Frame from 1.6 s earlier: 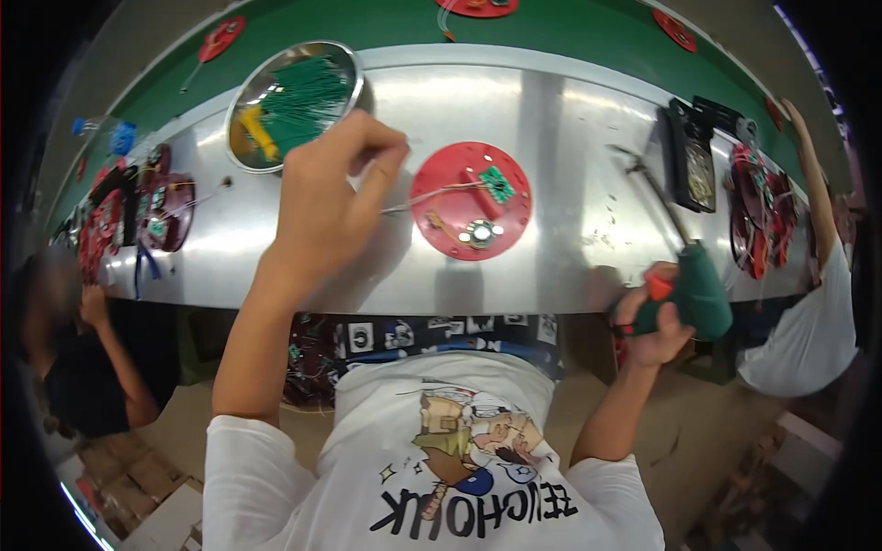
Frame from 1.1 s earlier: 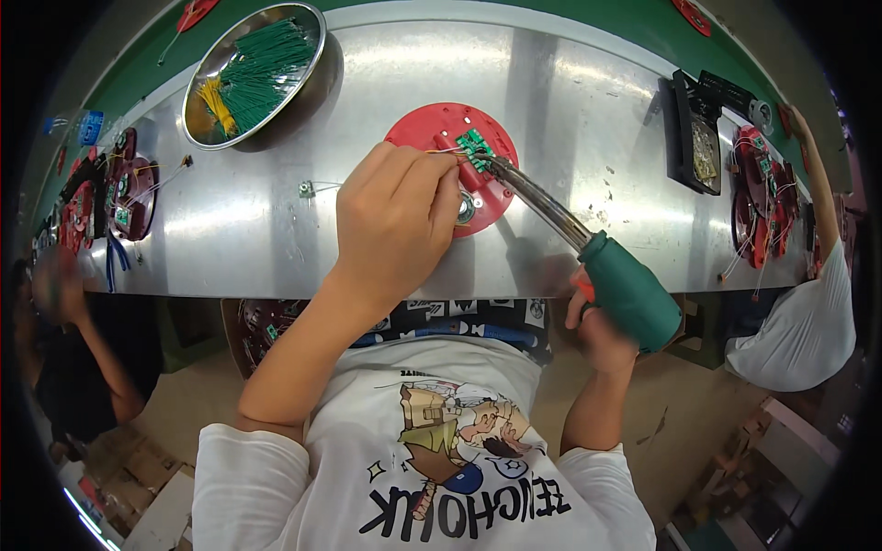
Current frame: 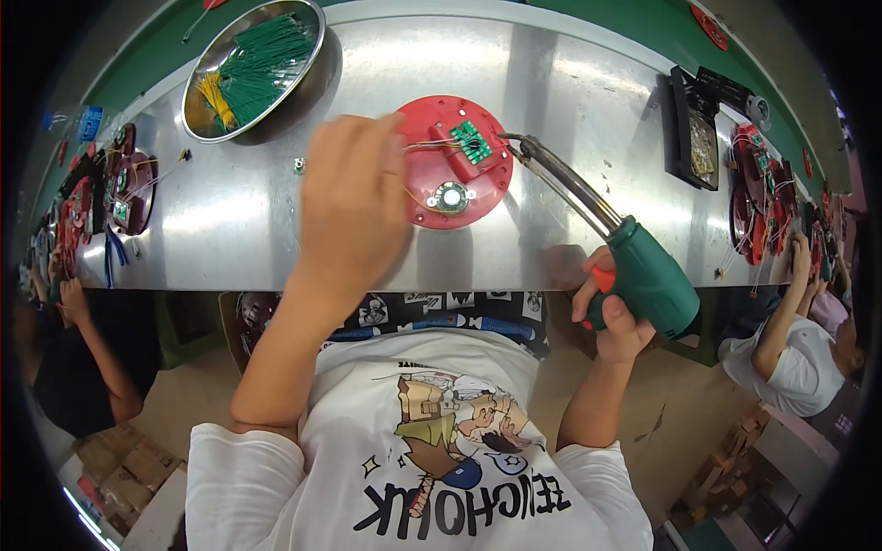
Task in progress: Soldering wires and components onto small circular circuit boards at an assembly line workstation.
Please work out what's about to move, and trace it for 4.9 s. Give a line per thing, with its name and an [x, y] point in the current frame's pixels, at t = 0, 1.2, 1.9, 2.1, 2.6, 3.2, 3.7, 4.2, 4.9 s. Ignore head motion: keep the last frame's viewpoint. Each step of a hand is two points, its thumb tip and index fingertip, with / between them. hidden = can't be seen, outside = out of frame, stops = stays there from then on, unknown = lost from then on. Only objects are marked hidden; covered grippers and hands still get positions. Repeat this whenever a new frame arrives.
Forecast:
green soldering gun: [645, 273] [628, 272] [693, 255] [698, 255] [719, 284] [682, 224] [692, 272] [709, 268] [668, 280]
red disc with circuit board: [445, 161] [445, 161] [445, 161] [445, 157] [709, 43] stops
red disc with circuit board: [183, 7] [183, 7] [183, 7] [183, 7] [183, 7] outside [509, 141] [491, 144] [491, 144]
left hand: [403, 143]/[403, 126] [444, 167]/[453, 157] [447, 175]/[452, 156] [449, 177]/[448, 138] outside outside [413, 127]/[445, 98] [270, 63]/[273, 57] [464, 146]/[475, 130]
right hand: [611, 302]/[604, 252] [595, 307]/[592, 255] [664, 279]/[653, 233] [672, 276]/[659, 233] [701, 285]/[681, 253] [669, 228]/[658, 212] [656, 260]/[645, 244] [689, 265]/[675, 238] [632, 304]/[636, 245]

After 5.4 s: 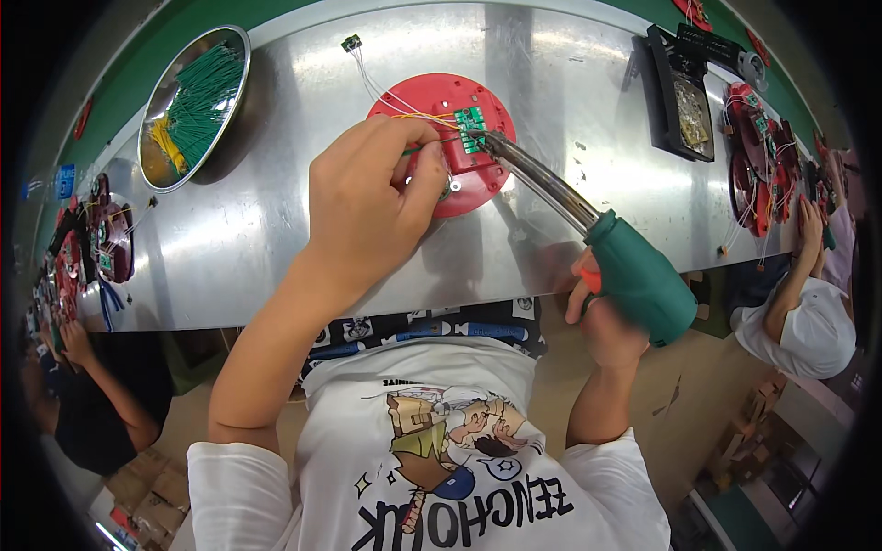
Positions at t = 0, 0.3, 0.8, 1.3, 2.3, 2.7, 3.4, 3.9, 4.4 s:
green soldering gun: [634, 273] [641, 265] [655, 265] [646, 268] [654, 264] [679, 257] [694, 238] [722, 286] [722, 295]
red disc with circuit board: [444, 145] [444, 145] [444, 145] [444, 145] [444, 145] [444, 145] [377, 150] outside outside
red disc with circuit board: [83, 118] [83, 118] [83, 118] [83, 118] [83, 118] [83, 118] [83, 118] [83, 118] [141, 47]
left hand: [435, 149]/[430, 143] [435, 147]/[431, 141] [437, 148]/[432, 141] [430, 152]/[429, 142] [430, 158]/[431, 149] [429, 154]/[430, 146] [357, 163]/[368, 147] outside [131, 51]/[122, 66]
right hand: [594, 307]/[591, 250] [604, 299]/[598, 254] [619, 300]/[606, 250] [607, 303]/[598, 247] [618, 298]/[607, 248] [650, 289]/[624, 241] [674, 248]/[649, 215] [704, 273]/[691, 237] [704, 284]/[691, 254]

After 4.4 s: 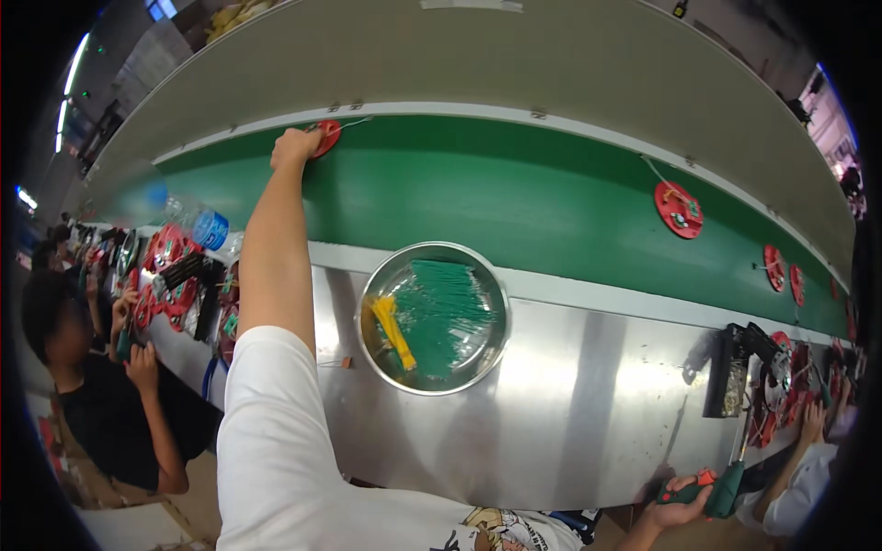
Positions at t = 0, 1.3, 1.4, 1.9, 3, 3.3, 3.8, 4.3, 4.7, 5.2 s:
green soldering gun: [722, 490] [716, 480] [719, 485] [718, 476] [669, 490] [673, 488] [672, 489] [681, 488] [686, 483] [673, 492]
red disc with circuit board: [321, 138] [584, 418] stops
left hand: [307, 130]/[289, 136] [560, 404]/[591, 395] [557, 399]/[573, 377] [453, 279]/[451, 269] [580, 426]/[587, 424] [580, 426]/[587, 424] [577, 429]/[591, 424] [575, 430]/[591, 423] [581, 422]/[584, 418] [581, 439]/[596, 437]
right hand: [711, 485]/[708, 466] [701, 481]/[698, 460] [705, 481]/[701, 460] [704, 477]/[700, 456] [644, 506]/[648, 473] [647, 508]/[648, 477] [647, 507]/[650, 478] [655, 507]/[655, 478] [663, 501]/[660, 473] [647, 509]/[650, 476]

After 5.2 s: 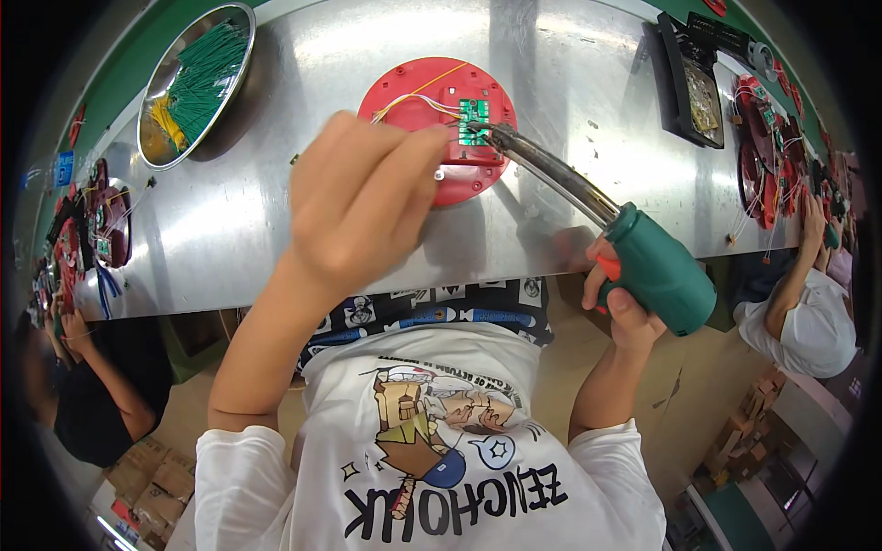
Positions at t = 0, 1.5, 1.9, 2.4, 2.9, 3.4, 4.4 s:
green soldering gun: [655, 264] [730, 237] [749, 247] [744, 206] [760, 174] [755, 192] [745, 200]
red disc with circuit board: [437, 131] [437, 131] [534, 5] hidden hidden hidden hidden
bunch of maroon discs with wires: hidden hidden hidden [271, 339] [307, 327] [299, 310] [266, 324]
left hand: [416, 147]/[428, 126] [439, 137]/[446, 127] [526, 40]/outside [293, 335]/[265, 330] [320, 327]/[282, 304] [303, 286]/[280, 284] [265, 326]/[249, 328]
right hand: [615, 295]/[608, 236] [704, 262]/[673, 216] [731, 238]/[703, 201] [738, 199]/[714, 170] [752, 176]/[726, 152] [744, 183]/[721, 164] [725, 187]/[702, 165]

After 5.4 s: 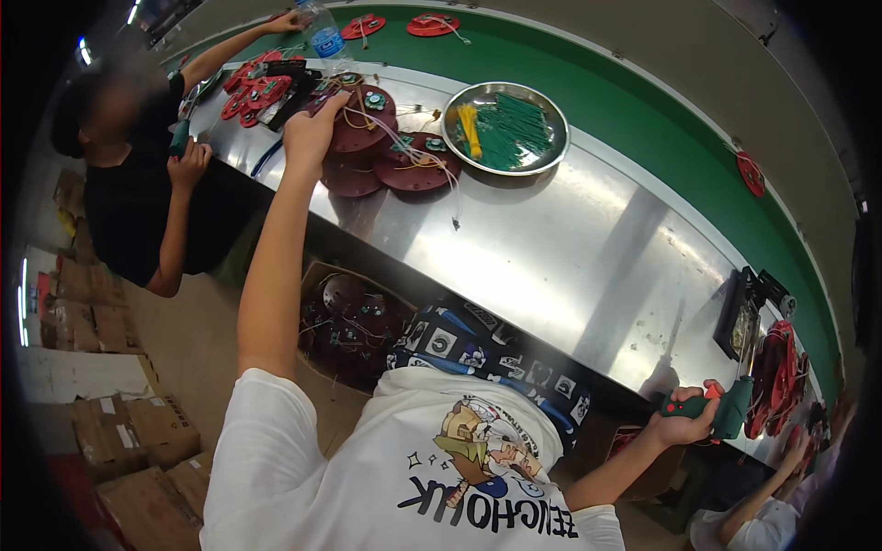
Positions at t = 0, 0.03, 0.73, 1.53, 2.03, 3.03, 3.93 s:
green soldering gun: [729, 409] [729, 408] [726, 413] [724, 416] [724, 416] [729, 419] [662, 397]
maroon disc with circuit board: hidden hidden [368, 110] [610, 286] [595, 274] [595, 267] [595, 267]
bunch of maroon discs with wires: [356, 121] [356, 122] [381, 109] stops
left hand: [343, 96]/[333, 109] [343, 98]/[328, 111] [376, 115]/[357, 76] [605, 257]/[607, 233] [594, 247]/[621, 244] [563, 136]/[564, 128] [583, 268]/[595, 265]
right hand: [721, 399]/[713, 381] [720, 399]/[713, 380] [716, 404]/[710, 385] [713, 406]/[710, 387] [712, 408]/[706, 387] [714, 411]/[709, 389] [630, 404]/[637, 376]

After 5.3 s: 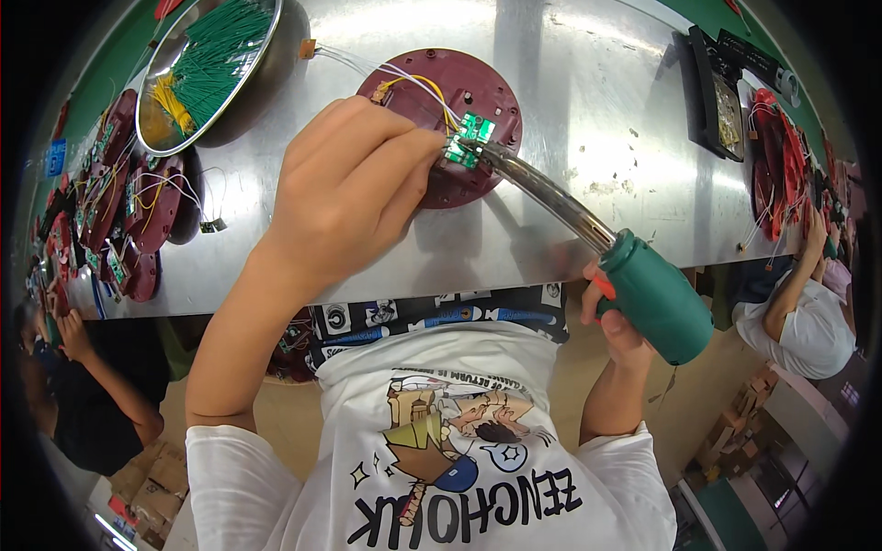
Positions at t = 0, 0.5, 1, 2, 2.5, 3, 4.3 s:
green soldering gun: [650, 292] [648, 289] [676, 277] [741, 265] [752, 272] [749, 272] [642, 270]
red disc with circuit board: hidden hidden hidden outside [474, 59] [469, 106] [425, 123]
left hand: [418, 157]/[430, 139] [413, 151]/[434, 131] [426, 153]/[434, 139] outside [448, 28]/outside [430, 96]/[474, 70] [402, 131]/[408, 117]
right hand: [592, 303]/[597, 274] [590, 304]/[595, 276] [631, 311]/[623, 254] [723, 259]/[714, 227] [732, 266]/[716, 226] [730, 266]/[715, 227] [601, 296]/[609, 227]

